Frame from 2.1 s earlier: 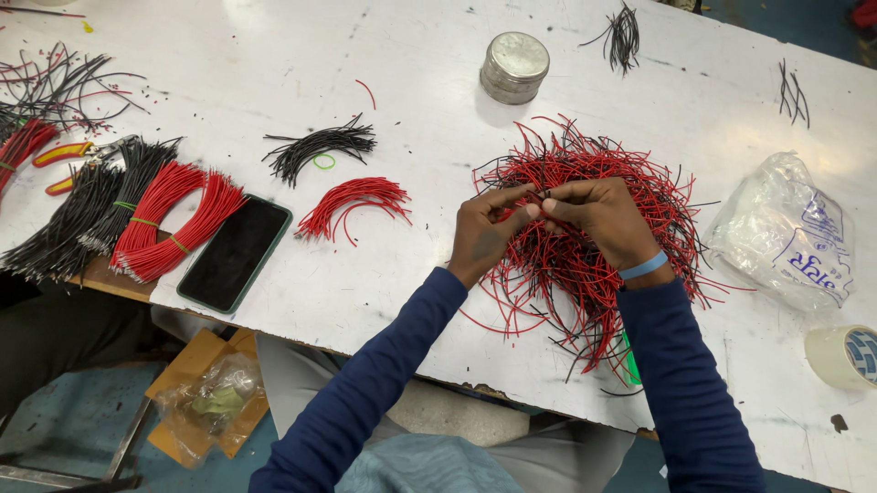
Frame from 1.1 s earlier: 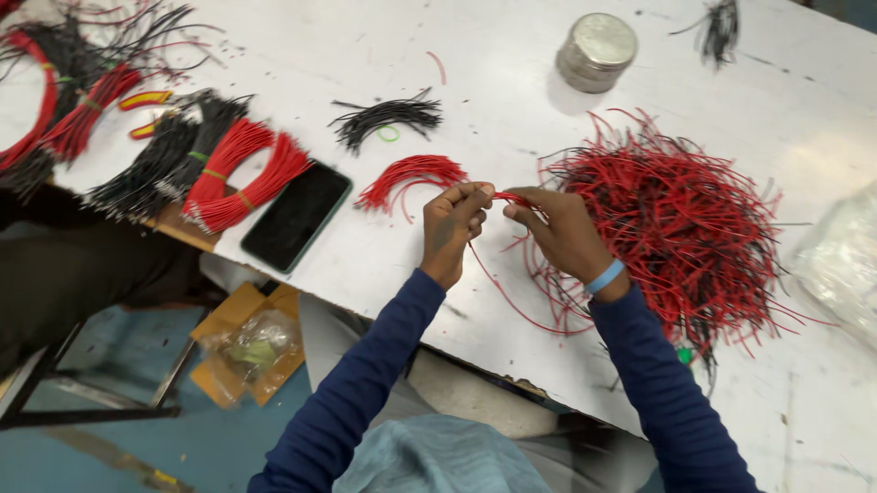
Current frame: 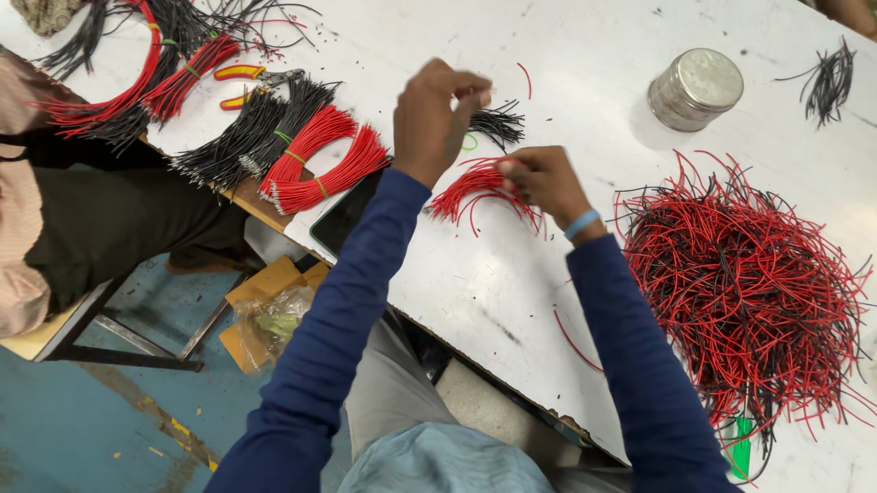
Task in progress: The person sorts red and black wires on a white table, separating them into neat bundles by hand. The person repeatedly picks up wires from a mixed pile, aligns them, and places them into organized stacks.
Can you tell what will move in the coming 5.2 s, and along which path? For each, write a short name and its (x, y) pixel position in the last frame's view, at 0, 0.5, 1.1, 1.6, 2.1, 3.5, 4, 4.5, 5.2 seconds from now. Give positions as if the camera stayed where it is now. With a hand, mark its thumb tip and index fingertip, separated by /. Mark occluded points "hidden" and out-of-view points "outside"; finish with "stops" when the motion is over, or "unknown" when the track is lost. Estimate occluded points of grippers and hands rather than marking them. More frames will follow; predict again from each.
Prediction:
small bunch of red wires: hidden hidden hidden hidden hidden (524, 277) (546, 284) (537, 281) (503, 194)
left hand: (482, 108)/(481, 97) (471, 191)/(469, 171) (473, 150)/(480, 141) (530, 196)/(544, 190) (581, 265)/(571, 263) (519, 292)/(523, 282) (544, 295)/(544, 287) (533, 271)/(540, 256) (458, 193)/(464, 184)
right hand: (506, 165)/(503, 174) (516, 189)/(521, 162) (550, 188)/(550, 180) (663, 306)/(666, 297) (631, 290)/(642, 286) (566, 333)/(574, 332) (552, 297)/(550, 286) (552, 305)/(545, 289) (532, 200)/(529, 201)

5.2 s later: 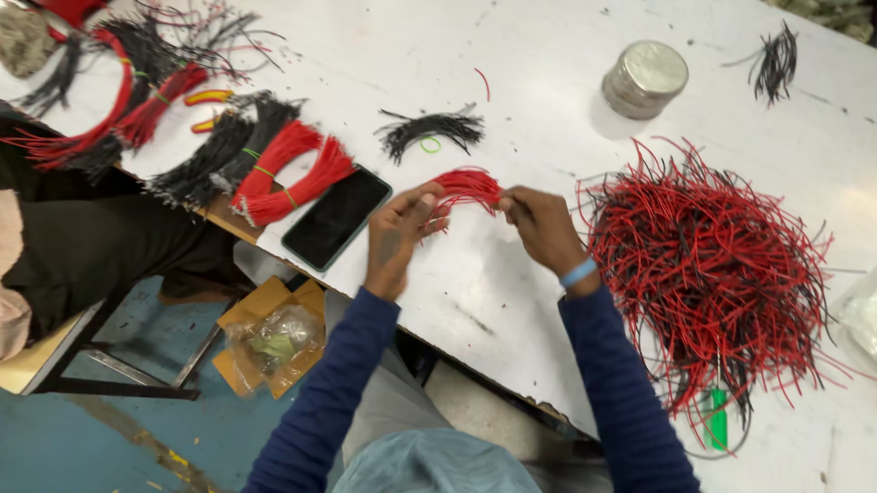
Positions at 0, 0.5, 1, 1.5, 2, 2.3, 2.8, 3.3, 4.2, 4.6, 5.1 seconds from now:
small bunch of red wires: (473, 196) (455, 180) hidden hidden hidden hidden hidden hidden hidden hidden hidden
small bunch of red wires: hidden hidden hidden hidden (674, 201) (795, 171) (692, 221) (707, 253) (652, 252) (486, 192) hidden
left hand: (428, 198)/(435, 190) (442, 192)/(437, 181) (449, 192)/(443, 181) (451, 203)/(448, 184) (524, 273)/(527, 261) (546, 252)/(551, 241) (682, 225)/(688, 227) (682, 243)/(679, 231) (630, 239)/(626, 192) (460, 193)/(464, 192) (435, 189)/(431, 173)
right hand: (502, 200)/(500, 202) (474, 168)/(478, 160) (527, 189)/(525, 159) (628, 191)/(636, 182) (669, 203)/(674, 208) (774, 184)/(756, 189) (697, 236)/(674, 244) (714, 266)/(688, 264) (662, 262)/(651, 254) (508, 200)/(506, 188) (511, 181)/(517, 163)

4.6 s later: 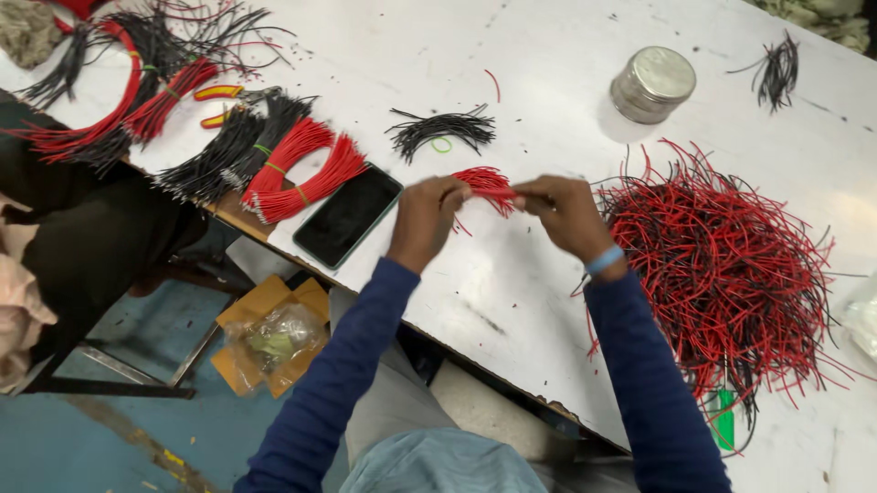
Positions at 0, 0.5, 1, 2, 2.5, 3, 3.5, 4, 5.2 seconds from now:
left hand: (468, 193)/(471, 192) (441, 189)/(437, 173) (447, 192)/(449, 176) (589, 294)/(590, 273) (536, 251)/(553, 243) (651, 271)/(660, 253) (689, 234)/(678, 237) (676, 246)/(651, 242) (631, 228)/(641, 226)
right hand: (514, 201)/(513, 189) (517, 183)/(523, 165) (585, 210)/(594, 202) (765, 263)/(772, 254) (742, 270)/(742, 241) (775, 272)/(777, 262) (811, 297)/(817, 273) (694, 255)/(696, 255) (700, 238)/(711, 226)

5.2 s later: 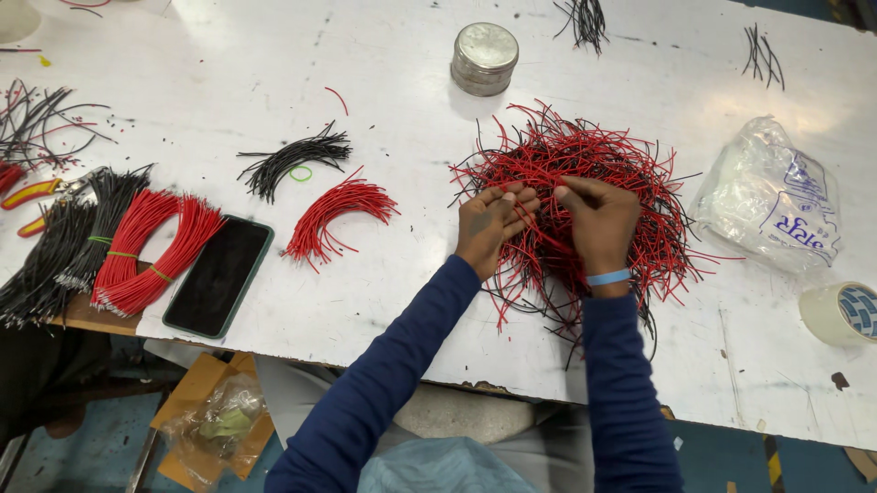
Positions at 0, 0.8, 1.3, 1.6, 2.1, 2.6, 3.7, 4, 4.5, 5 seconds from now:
small bunch of red wires: (532, 222) (484, 199) (455, 224) (432, 228) (422, 236) (423, 231) (350, 198) hidden hidden hidden
left hand: (509, 195)/(518, 189) (486, 205)/(488, 179) (438, 209)/(420, 173) (396, 197)/(422, 183) (399, 207)/(437, 203) (375, 217)/(413, 201) (318, 235)/(311, 233) (363, 250)/(354, 237) (477, 255)/(472, 242) (495, 198)/(496, 188)
right hand: (563, 185)/(568, 172) (495, 205)/(493, 192) (460, 228)/(451, 226) (442, 233)/(434, 229) (428, 239)/(422, 239) (424, 234)/(422, 227) (386, 188)/(382, 172) (440, 231)/(435, 221) (506, 183)/(514, 163) (585, 130)/(573, 132)

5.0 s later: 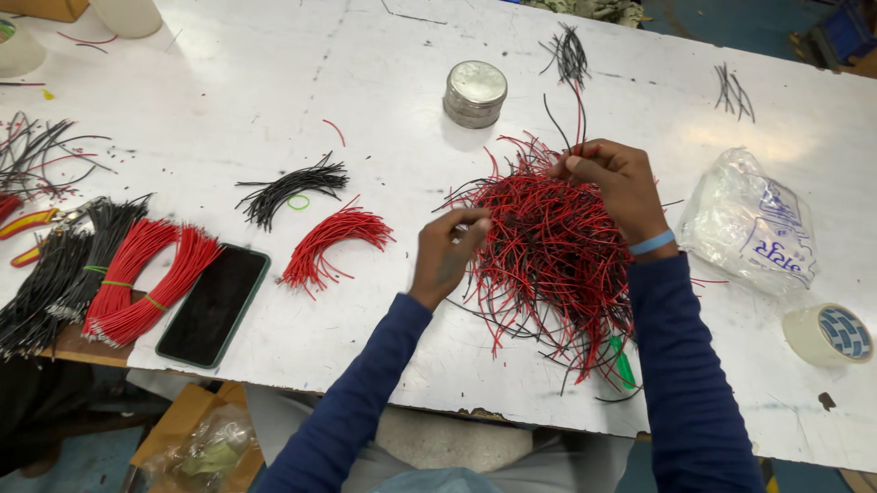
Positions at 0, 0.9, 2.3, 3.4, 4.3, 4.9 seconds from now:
small bunch of red wires: (575, 140) (542, 235) (521, 258) (519, 223) (451, 245) (465, 254)
left hand: (488, 226)/(488, 216) (525, 227)/(521, 233) (514, 261)/(500, 253) (513, 223)/(516, 226) (440, 219)/(459, 214) (450, 238)/(463, 222)
right hand: (572, 161)/(561, 164) (561, 234)/(560, 231) (554, 254)/(559, 251) (525, 234)/(528, 231) (540, 247)/(549, 240) (479, 278)/(477, 274)

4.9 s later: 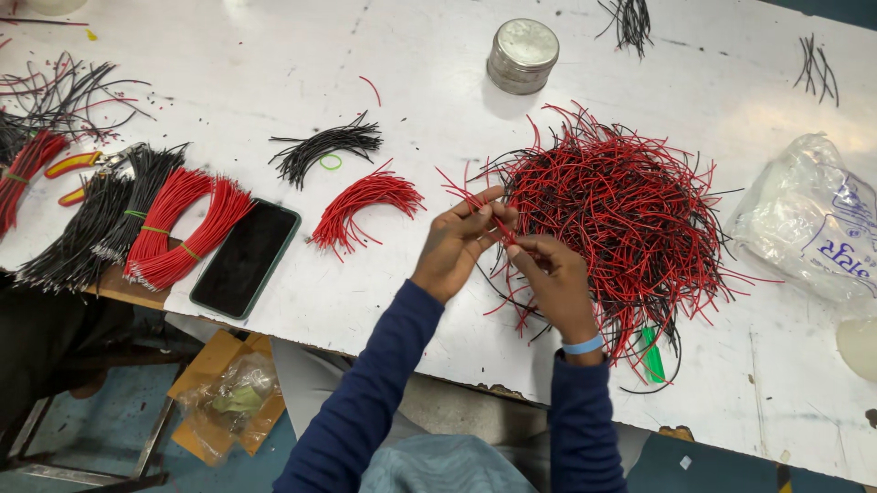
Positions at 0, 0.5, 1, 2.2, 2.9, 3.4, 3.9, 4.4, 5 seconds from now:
small bunch of red wires: (499, 226) (492, 207) (489, 223) (464, 211) (458, 207) (408, 210) (368, 171) (379, 177) hidden
left hand: (485, 209)/(499, 192) (461, 184)/(461, 165) (473, 175)/(451, 141) (443, 189)/(427, 170) (453, 191)/(446, 166) (387, 184)/(388, 175) (332, 199)/(324, 204) (372, 203)/(355, 185) (387, 208)/(367, 172)
right hand: (511, 252)/(509, 248) (499, 233)/(492, 226) (495, 241)/(490, 234) (473, 209)/(474, 197) (454, 214)/(454, 202) (423, 218)/(411, 198) (406, 160)/(406, 174) (401, 158)/(404, 163) (483, 229)/(479, 218)

